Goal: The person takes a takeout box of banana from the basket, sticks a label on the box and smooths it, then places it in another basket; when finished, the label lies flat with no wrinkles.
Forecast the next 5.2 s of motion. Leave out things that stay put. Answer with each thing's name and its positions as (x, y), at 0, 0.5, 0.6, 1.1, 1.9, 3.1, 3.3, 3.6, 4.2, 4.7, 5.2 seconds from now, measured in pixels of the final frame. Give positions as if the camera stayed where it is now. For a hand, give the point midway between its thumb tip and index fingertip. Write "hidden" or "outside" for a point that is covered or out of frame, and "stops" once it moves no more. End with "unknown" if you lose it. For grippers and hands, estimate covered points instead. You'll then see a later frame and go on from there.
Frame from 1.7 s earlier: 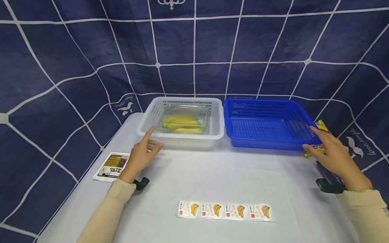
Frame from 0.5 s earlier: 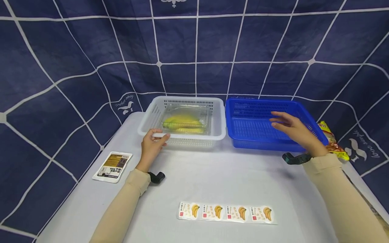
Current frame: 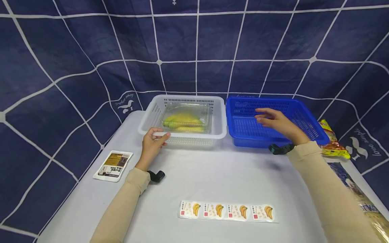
clear plastic box of bananas: (187, 118) (187, 118) (187, 118) (187, 118) (187, 118) (185, 118) (184, 118) (183, 117) (182, 117) (185, 108) (191, 106)
right hand: (257, 114) (242, 112) (239, 111) (228, 108) (211, 105) (200, 113) (199, 112) (197, 110) (195, 108) (201, 100) (212, 97)

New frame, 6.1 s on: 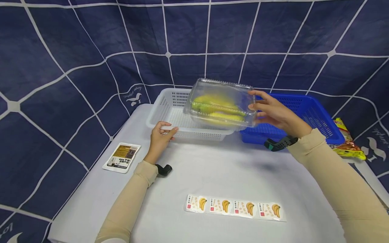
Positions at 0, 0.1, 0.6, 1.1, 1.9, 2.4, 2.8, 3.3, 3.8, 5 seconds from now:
clear plastic box of bananas: (221, 106) (223, 107) (232, 123) (240, 141) (244, 165) stops
left hand: (171, 127) (171, 127) (171, 127) (171, 127) (171, 127) (171, 127) (170, 127) (168, 125) (171, 145) (180, 212)
right hand: (247, 98) (249, 101) (262, 117) (274, 138) (274, 164) (271, 161) (270, 158) (274, 156) (278, 162) (224, 216)

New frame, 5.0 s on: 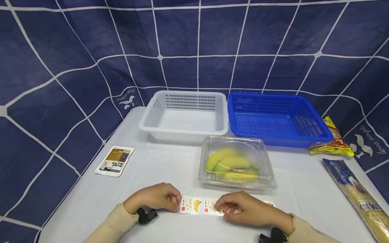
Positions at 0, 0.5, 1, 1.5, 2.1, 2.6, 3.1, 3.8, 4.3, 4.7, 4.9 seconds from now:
banana label sticker: (191, 205) (194, 202) (200, 200) (208, 197) (219, 203) (227, 199) (239, 181) (253, 166) (247, 156) (238, 156) (235, 155)
left hand: (174, 214) (179, 209) (192, 207) (184, 208) (178, 204) (189, 169) (200, 151) (209, 152) stops
right hand: (218, 216) (206, 211) (201, 209) (212, 205) (223, 204) (235, 196) (244, 177) (255, 169) (248, 156) (238, 154) (236, 154)

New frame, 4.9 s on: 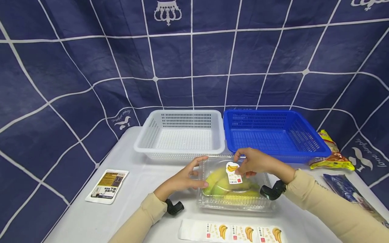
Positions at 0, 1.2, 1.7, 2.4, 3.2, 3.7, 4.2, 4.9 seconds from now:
right hand: (234, 171) (230, 171) (229, 170) (233, 169) (265, 151) (294, 150) (296, 152) (297, 151)

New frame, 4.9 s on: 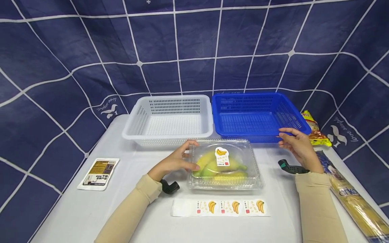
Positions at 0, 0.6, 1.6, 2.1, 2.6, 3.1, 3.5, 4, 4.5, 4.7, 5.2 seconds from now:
clear plastic box of bananas: (224, 165) (228, 168) (250, 119) (262, 105) (263, 101) (256, 106) (255, 111) (255, 115) (258, 114) stops
banana label sticker: (222, 157) (226, 158) (244, 107) (256, 93) (259, 90) (253, 95) (252, 101) (254, 106) stops
left hand: (197, 158) (198, 158) (211, 108) (227, 93) (234, 90) (232, 93) (234, 96) (239, 101) stops

